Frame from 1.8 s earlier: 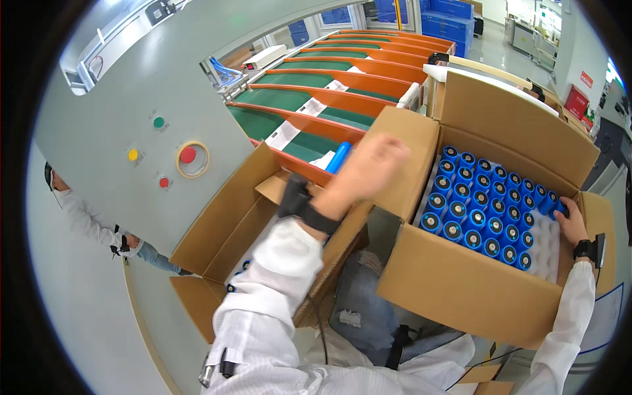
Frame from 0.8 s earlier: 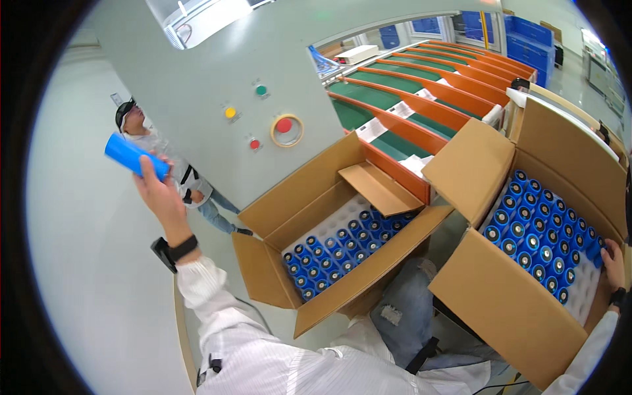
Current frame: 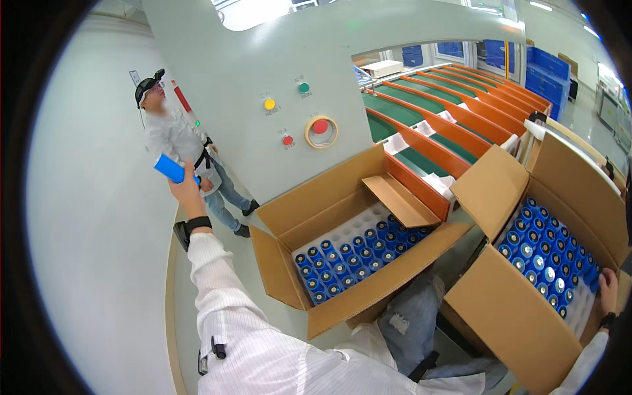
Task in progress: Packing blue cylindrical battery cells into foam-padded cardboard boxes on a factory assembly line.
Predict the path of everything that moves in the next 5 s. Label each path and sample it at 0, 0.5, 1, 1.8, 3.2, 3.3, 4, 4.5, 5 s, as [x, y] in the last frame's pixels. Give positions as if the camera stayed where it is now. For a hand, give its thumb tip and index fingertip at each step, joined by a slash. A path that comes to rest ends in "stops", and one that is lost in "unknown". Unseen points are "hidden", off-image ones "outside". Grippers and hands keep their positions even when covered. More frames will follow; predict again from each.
blue cylindrical battery cell: [176, 172] [278, 208] [281, 211] [376, 282] [219, 199] [221, 196] [248, 194] [248, 205] [250, 218]
left hand: [190, 160]/[186, 165] [310, 196]/[284, 183] [325, 206]/[307, 194] [391, 277]/[382, 251] [221, 185]/[223, 191] [223, 183]/[225, 189] [257, 185]/[255, 190] [259, 202]/[259, 207] [260, 213]/[261, 217]
right hand: [602, 279]/[604, 271] [389, 252]/[373, 192] [510, 299]/[512, 278] [407, 265]/[387, 260] [577, 297]/[575, 305] [576, 296]/[574, 306] [583, 292]/[581, 302] [586, 290]/[586, 299] [581, 293]/[582, 299]

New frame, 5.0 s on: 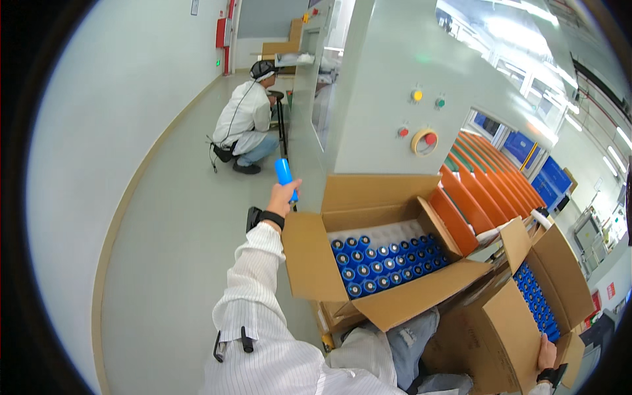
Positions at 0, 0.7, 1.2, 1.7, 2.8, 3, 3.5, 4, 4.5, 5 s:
blue cylindrical battery cell: [286, 180] [285, 170] [277, 160] [291, 149] [291, 157] [297, 173] [259, 199] [270, 204] [273, 199] [261, 197]
left hand: [299, 179]/[296, 184] [298, 165]/[295, 170] [286, 149]/[285, 156] [292, 137]/[300, 144] [300, 143]/[299, 146] [308, 162]/[303, 167] [271, 194]/[266, 197] [279, 209]/[275, 212] [282, 209]/[273, 212] [267, 208]/[265, 209]
right hand: [545, 335]/[541, 343] [547, 329]/[542, 342] [546, 331]/[541, 340] [545, 333]/[542, 338] [540, 343]/[535, 350] [537, 346]/[533, 356] [538, 353]/[535, 357] stops

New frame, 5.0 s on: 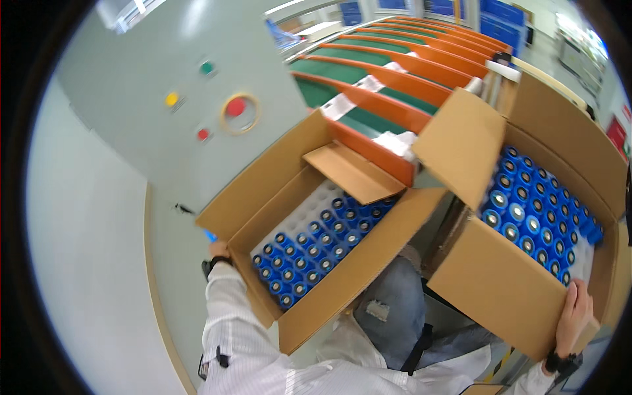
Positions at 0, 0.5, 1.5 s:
blue cylindrical battery cell: [211, 237] [195, 236] [174, 347]
left hand: [222, 242]/[222, 243] [217, 251]/[215, 246] [191, 345]/[189, 349]
right hand: [574, 287]/[573, 284] [569, 286]/[573, 287] [558, 301]/[562, 301]

